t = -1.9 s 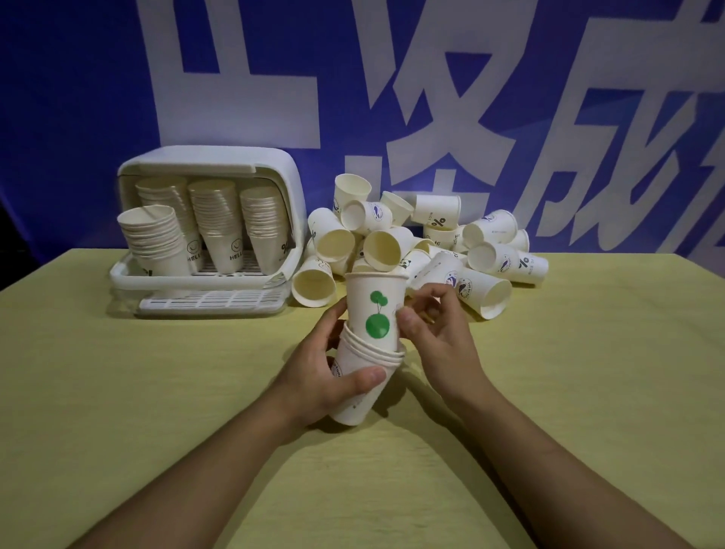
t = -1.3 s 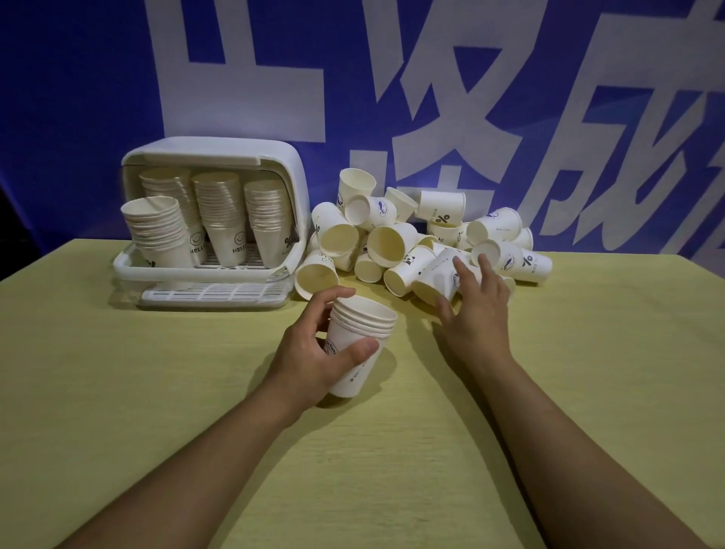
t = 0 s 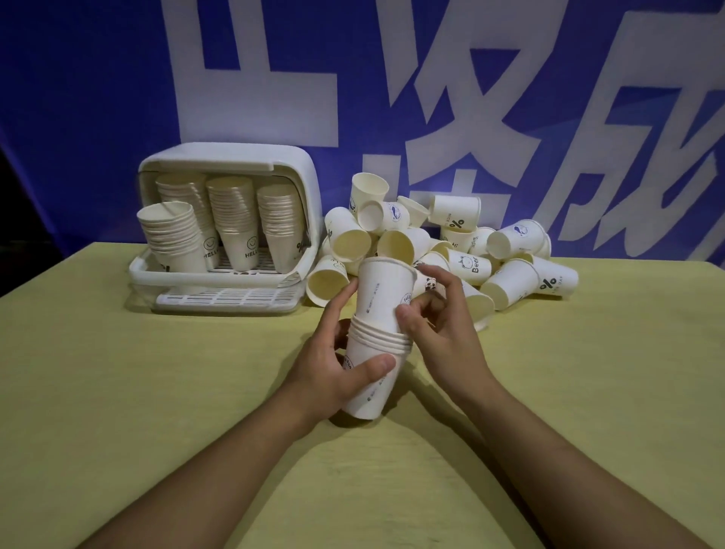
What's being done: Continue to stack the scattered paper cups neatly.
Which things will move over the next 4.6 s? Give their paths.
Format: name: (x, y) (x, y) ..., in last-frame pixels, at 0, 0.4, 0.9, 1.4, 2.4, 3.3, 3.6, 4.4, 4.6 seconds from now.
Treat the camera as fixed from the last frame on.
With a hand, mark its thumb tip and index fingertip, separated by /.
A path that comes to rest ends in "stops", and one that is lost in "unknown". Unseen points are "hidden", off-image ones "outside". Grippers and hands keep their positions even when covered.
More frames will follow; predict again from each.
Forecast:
stack of white paper cups: (372, 371) (363, 352) (366, 355) (378, 377) (353, 348) (357, 348) (354, 348) (349, 339) (353, 336)
white paper cup with small text: (384, 293) (369, 309) hidden hidden hidden hidden hidden hidden hidden
paper cup with blue logo: (473, 303) (473, 303) (452, 315) (444, 283) (356, 298) hidden hidden hidden hidden
white paper cup: (402, 247) (402, 247) (402, 247) (402, 247) (402, 247) (390, 258) (386, 247) (358, 292) (357, 288)
paper cup with panda print: (426, 273) (426, 273) (426, 273) (426, 273) (426, 273) (426, 273) (426, 273) (426, 273) (414, 293)
left hand: (399, 362)/(359, 277) (380, 349)/(357, 293) (382, 353)/(362, 293) (388, 371)/(383, 300) (371, 340)/(347, 287) (376, 341)/(348, 281) (375, 342)/(345, 279) (376, 341)/(330, 265) (375, 339)/(335, 278)
right hand: (398, 306)/(412, 274) (419, 299)/(411, 289) (440, 309)/(461, 298) (436, 298)/(478, 233) (411, 296)/(411, 275) (393, 286)/(385, 233) (381, 274)/(383, 219) (359, 293)/(356, 273) (416, 269)/(406, 258)

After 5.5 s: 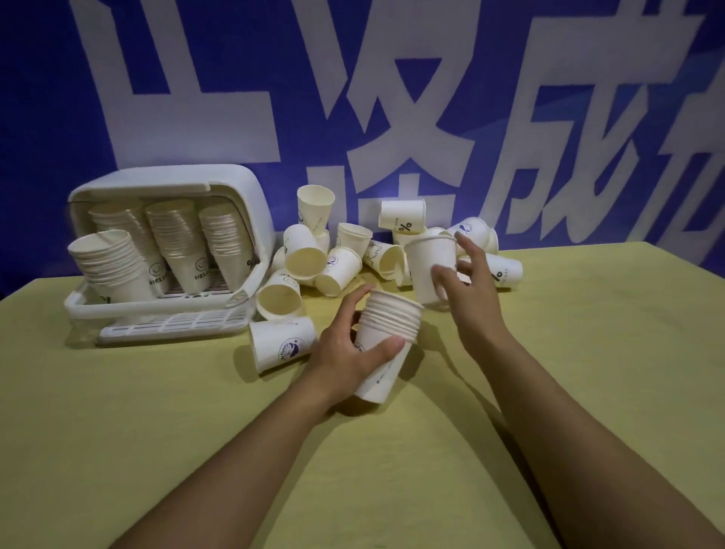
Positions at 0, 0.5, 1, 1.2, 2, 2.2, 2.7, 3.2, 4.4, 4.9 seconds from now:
stack of white paper cups: (384, 348) (353, 342) (255, 286) (255, 286) (340, 363) (340, 361) (344, 351) (350, 353) (347, 347) (357, 360)
paper cup with panda print: (431, 267) (336, 290) hidden hidden hidden hidden hidden hidden hidden hidden
paper cup with blue logo: (283, 343) (283, 343) (277, 359) (277, 354) (359, 271) (341, 282) (340, 299) hidden hidden hidden
paper cup with blue logo: (457, 280) (457, 280) (457, 280) (457, 280) (457, 280) (457, 280) (457, 279) (463, 278) (351, 289) hidden
paper cup with percent sign: (503, 272) (503, 272) (503, 272) (503, 272) (503, 272) (503, 272) (503, 272) (503, 272) (487, 265) (450, 269)
left hand: (410, 339)/(380, 277) (378, 341)/(332, 264) (270, 275)/(206, 217) (270, 274)/(208, 218) (361, 361)/(336, 269) (368, 360)/(317, 258) (367, 353)/(340, 274) (372, 358)/(347, 277) (370, 348)/(333, 268) (382, 368)/(352, 273)
right hand: (435, 265)/(460, 233) (391, 279)/(375, 265) (313, 376)/(298, 319) (313, 372)/(303, 331) (381, 288)/(415, 231) (373, 296)/(371, 255) (437, 295)/(452, 277) (431, 295)/(445, 279) (489, 285)/(496, 245) (445, 276)/(466, 234)

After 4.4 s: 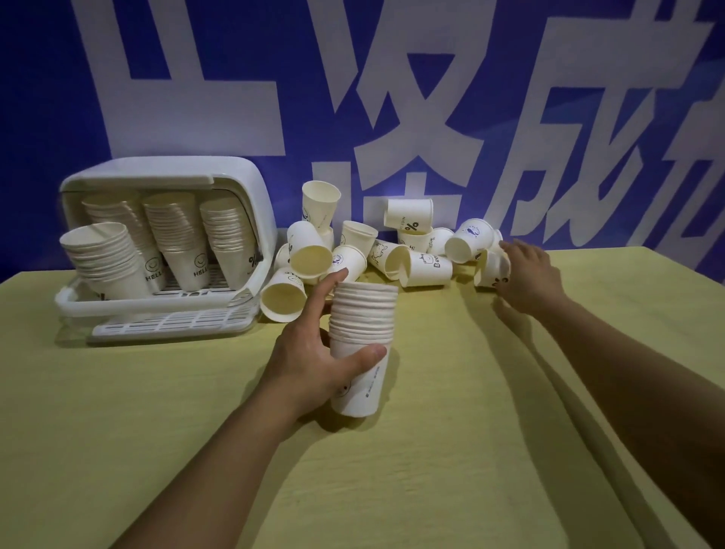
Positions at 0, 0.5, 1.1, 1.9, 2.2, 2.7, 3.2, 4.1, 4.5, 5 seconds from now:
stack of white paper cups: (361, 351) (374, 365) (380, 369) (380, 366) (387, 379) (358, 348) (355, 343) (377, 376) (378, 378) (368, 355)
paper cup with percent sign: (494, 267) (462, 270) (391, 298) (392, 296) hidden hidden hidden hidden hidden hidden
paper cup with blue logo: (469, 241) (469, 241) (469, 241) (516, 295) (451, 258) (365, 283) (359, 279) hidden hidden hidden
paper cup with bear print: (425, 269) (425, 269) (425, 269) (425, 269) (425, 269) (425, 269) (420, 268) (431, 263) (399, 275) (373, 287)
left hand: (384, 351)/(347, 268) (400, 374)/(368, 274) (409, 383)/(361, 266) (406, 378)/(366, 272) (409, 390)/(385, 281) (393, 354)/(335, 253) (385, 348)/(337, 258) (407, 383)/(374, 277) (411, 386)/(367, 272) (397, 363)/(344, 261)
right hand: (496, 287)/(503, 246) (458, 277)/(479, 235) (440, 281)/(421, 275) (498, 315)/(511, 307) (454, 260)/(490, 224) (392, 286)/(374, 266) (441, 286)/(431, 250) (434, 268)/(470, 236) (412, 292)/(424, 251) (395, 306)/(396, 276)

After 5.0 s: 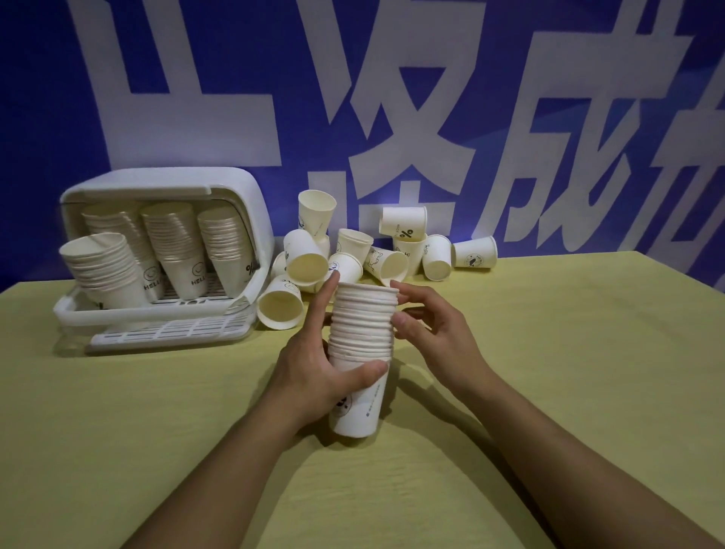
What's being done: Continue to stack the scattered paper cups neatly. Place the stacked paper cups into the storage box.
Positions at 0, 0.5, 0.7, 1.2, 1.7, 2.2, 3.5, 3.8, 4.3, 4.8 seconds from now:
stack of white paper cups: (361, 360) (358, 362) (351, 361) (172, 313) (154, 241) (165, 267) (153, 269) stops
paper cup with bear print: (367, 293) (362, 298) (351, 299) hidden hidden hidden hidden hidden hidden hidden
left hand: (390, 368)/(338, 268) (380, 366)/(339, 284) (375, 356)/(334, 285) (190, 298)/(120, 252) (181, 238)/(107, 195) (191, 277)/(133, 237) (191, 228)/(153, 215) (298, 305)/(294, 294) (291, 352)/(288, 338) (292, 349)/(293, 331)
right hand: (388, 311)/(389, 282) (389, 315)/(386, 290) (377, 309)/(376, 292) (264, 320)/(255, 317) (272, 336)/(260, 328) (269, 337)/(257, 334) (280, 336)/(266, 332) (326, 312)/(314, 305) (311, 231)/(321, 231) (308, 259)/(338, 233)

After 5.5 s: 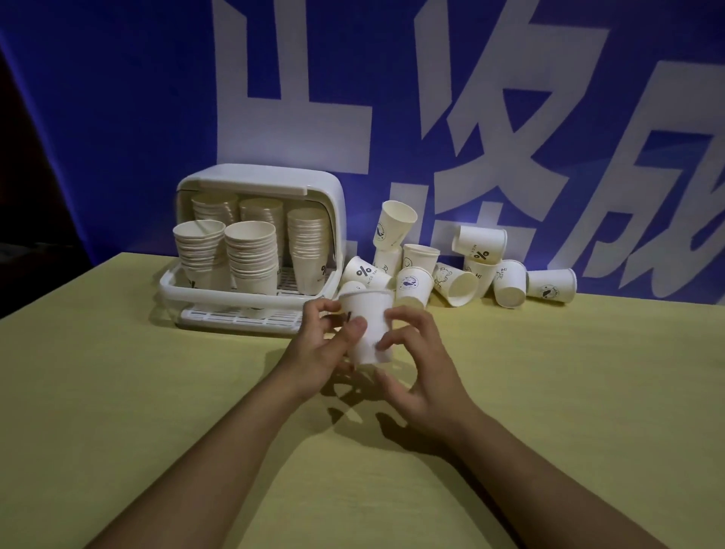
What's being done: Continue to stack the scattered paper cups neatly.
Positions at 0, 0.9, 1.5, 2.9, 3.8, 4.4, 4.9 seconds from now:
paper cup with percent sign: (367, 326) (316, 320) (349, 344) (347, 346) (335, 336) (350, 347) (340, 338)
white paper cup: hidden (363, 301) (373, 290) (350, 311) hidden hidden hidden
paper cup with blue logo: (413, 288) (413, 288) hidden (350, 290) (340, 302) hidden hidden
paper cup with percent sign: (365, 275) (365, 275) (365, 275) (365, 275) (373, 278) (355, 301) (344, 298)
left hand: (364, 312)/(340, 302) (337, 308)/(308, 277) (377, 345)/(332, 268) (377, 346)/(319, 267) (366, 337)/(330, 279) (379, 356)/(330, 273) (367, 339)/(333, 288)
right hand: (376, 369)/(381, 344) (367, 326)/(360, 275) (373, 301)/(385, 266) (361, 294)/(365, 260) (374, 287)/(402, 257) (383, 307)/(373, 283) (405, 283)/(428, 251)

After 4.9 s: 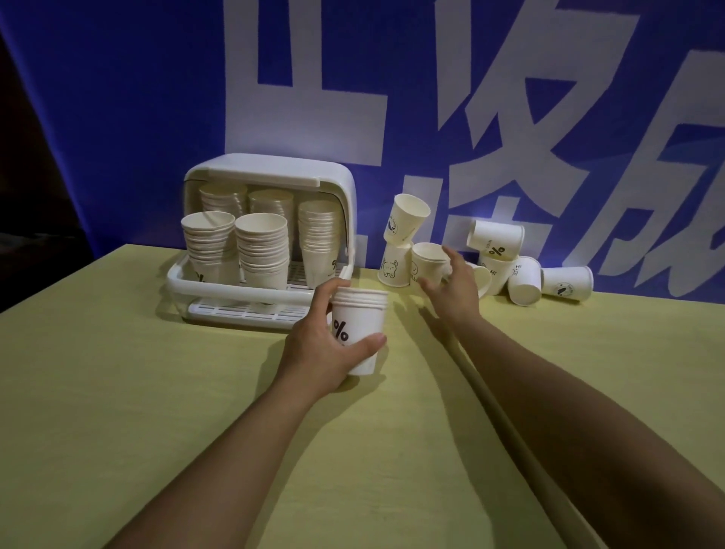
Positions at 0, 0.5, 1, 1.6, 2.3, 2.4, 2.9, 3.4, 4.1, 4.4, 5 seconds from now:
paper cup with percent sign: (357, 336) (360, 336) (374, 351) (359, 331) (357, 328) (359, 330) (373, 344) (367, 340) (369, 344) (370, 343) (384, 366)
paper cup with HELLO smiley: (428, 264) (428, 261) (398, 280) (361, 284) hidden hidden hidden hidden hidden hidden hidden
paper cup with blue logo: (406, 218) (406, 218) (406, 218) (406, 218) (403, 217) (406, 214) (391, 266) (373, 292) (374, 294) (375, 294) hidden
left hand: (383, 338)/(348, 283) (389, 340)/(349, 270) (406, 364)/(353, 266) (390, 337)/(342, 270) (389, 333)/(335, 264) (391, 336)/(339, 264) (404, 356)/(342, 264) (398, 349)/(348, 279) (395, 353)/(348, 288) (393, 351)/(350, 283) (420, 364)/(364, 271)
right hand: (418, 279)/(442, 247) (417, 266)/(445, 242) (402, 269)/(427, 232) (408, 256)/(421, 237) (394, 216)/(426, 198) (398, 211)/(431, 193) (389, 268)/(410, 231) (389, 297)/(386, 280) (397, 270)/(401, 237) (394, 265)/(400, 254) (405, 263)/(412, 275)

